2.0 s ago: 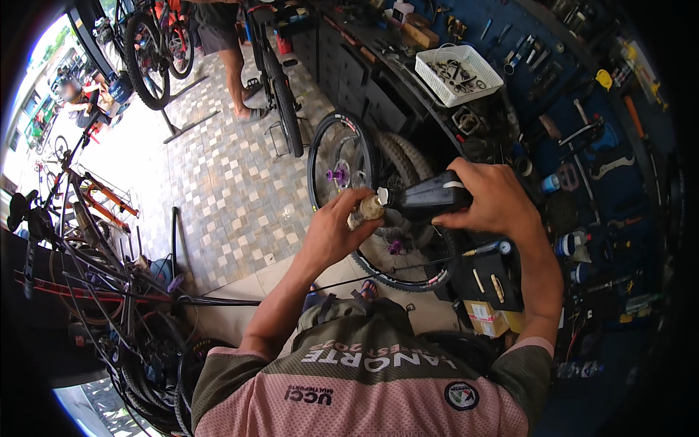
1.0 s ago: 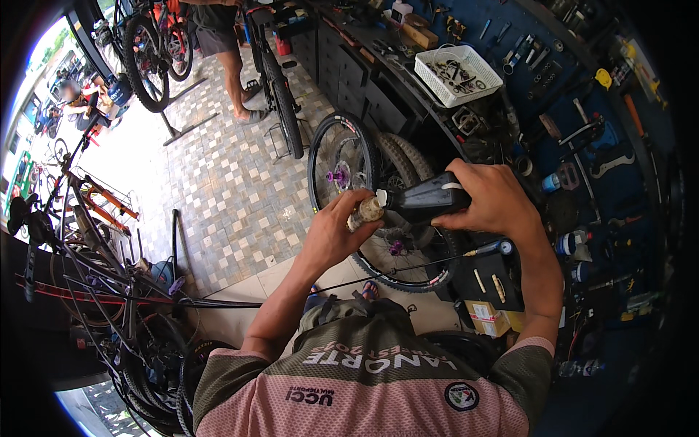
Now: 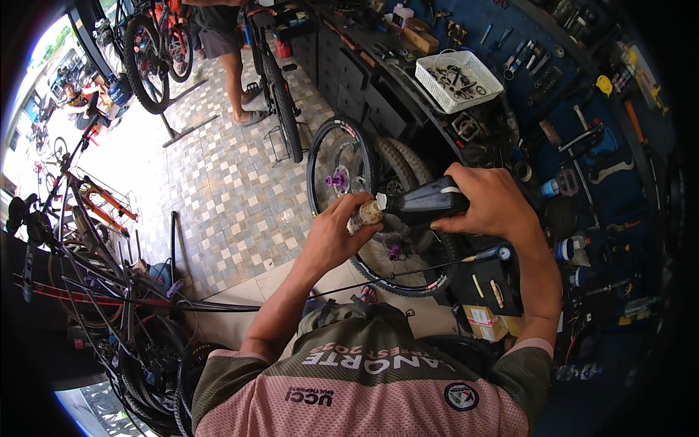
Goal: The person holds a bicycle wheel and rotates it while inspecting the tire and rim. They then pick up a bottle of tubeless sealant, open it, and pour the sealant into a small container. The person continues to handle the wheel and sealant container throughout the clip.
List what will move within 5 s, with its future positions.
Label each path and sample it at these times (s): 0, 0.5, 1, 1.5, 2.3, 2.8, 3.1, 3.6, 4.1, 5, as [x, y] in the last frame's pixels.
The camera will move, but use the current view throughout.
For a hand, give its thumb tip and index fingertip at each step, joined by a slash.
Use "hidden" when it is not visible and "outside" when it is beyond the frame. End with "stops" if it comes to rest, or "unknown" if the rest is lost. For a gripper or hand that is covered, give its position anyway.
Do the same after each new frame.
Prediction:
black sealant bottle: [431, 201] [430, 201] [430, 201] [430, 202] [431, 201] [432, 201] [432, 208] [480, 248] [566, 278] [560, 276]
small translucent container: [367, 215] [366, 215] [366, 216] [366, 216] [367, 215] [368, 213] [369, 215] [391, 235] [429, 236] [446, 219]
left hand: [377, 228]/[369, 198] [376, 227]/[367, 198] [376, 229]/[366, 198] [377, 230]/[367, 199] [378, 229]/[368, 198] [379, 227]/[368, 197] [381, 230]/[371, 198] [396, 251]/[395, 221] [428, 252]/[436, 224] [445, 234]/[451, 208]
right hand: [438, 227]/[453, 182] [437, 225]/[452, 181] [437, 224]/[455, 183] [438, 225]/[457, 183] [440, 225]/[459, 184] [441, 224]/[460, 184] [434, 233]/[452, 192] [481, 251]/[500, 242] [571, 275]/[576, 289] [528, 285]/[533, 293]

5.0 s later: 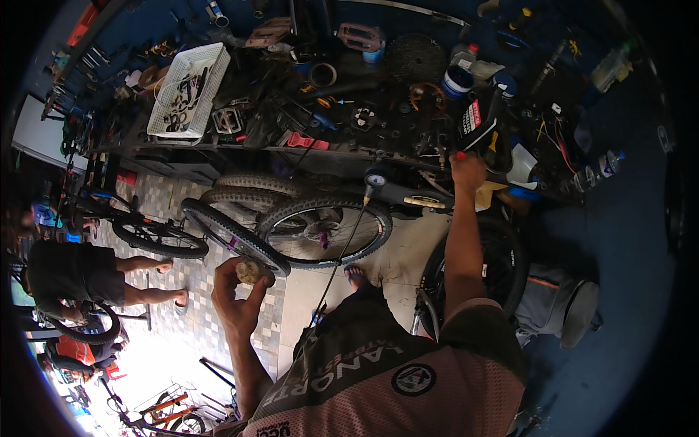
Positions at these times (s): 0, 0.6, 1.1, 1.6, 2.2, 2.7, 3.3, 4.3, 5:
small translucent container: [248, 272] [250, 262] [249, 263] [257, 256] [296, 274] [250, 271] [248, 271] [258, 280] [268, 302]
red bottle cap: [460, 156] [505, 95] [501, 84] hidden hidden [501, 82] hidden hidden hidden
left hand: [263, 280]/[241, 260] [267, 268]/[243, 250] [266, 267]/[241, 252] [273, 260]/[248, 248] [309, 279]/[286, 264] [266, 273]/[245, 264] [263, 273]/[242, 265] [271, 279]/[248, 271] [281, 302]/[259, 295]
right hand: [454, 156]/[468, 156] [498, 96]/[508, 95] [496, 83]/[507, 81] [499, 77]/[512, 83] [500, 73]/[512, 73] [500, 74]/[513, 77] [500, 72]/[516, 84] [501, 72]/[513, 75] [500, 65]/[506, 67]

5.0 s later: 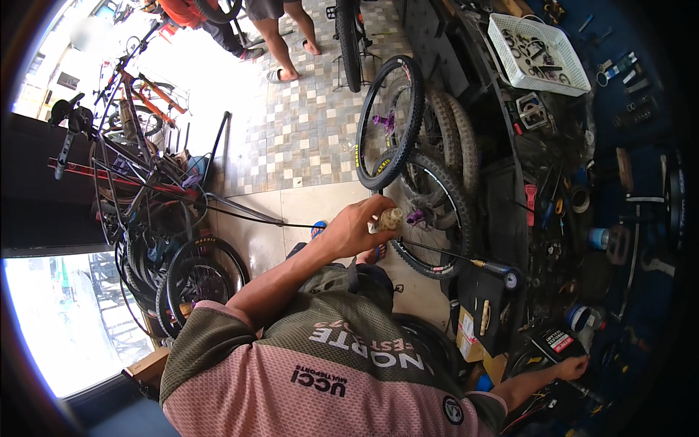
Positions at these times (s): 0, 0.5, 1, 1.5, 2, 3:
small translucent container: [389, 220] [396, 234] [282, 216] [227, 203] [232, 199] [239, 190]
bicycle wheel with black knobby tire and purple hub: [208, 284] [208, 284] [208, 284] [208, 284] [205, 284] [222, 294]
left hand: [395, 236]/[393, 206] [398, 250]/[399, 222] [285, 232]/[271, 203] [212, 262]/[212, 262] [195, 284]/[198, 288] [213, 303]/[208, 303]
right hand: [591, 356]/[589, 360] [595, 306]/[606, 303] [283, 228]/[279, 204] [227, 217]/[224, 202] [235, 212]/[232, 197] [242, 202]/[237, 188]

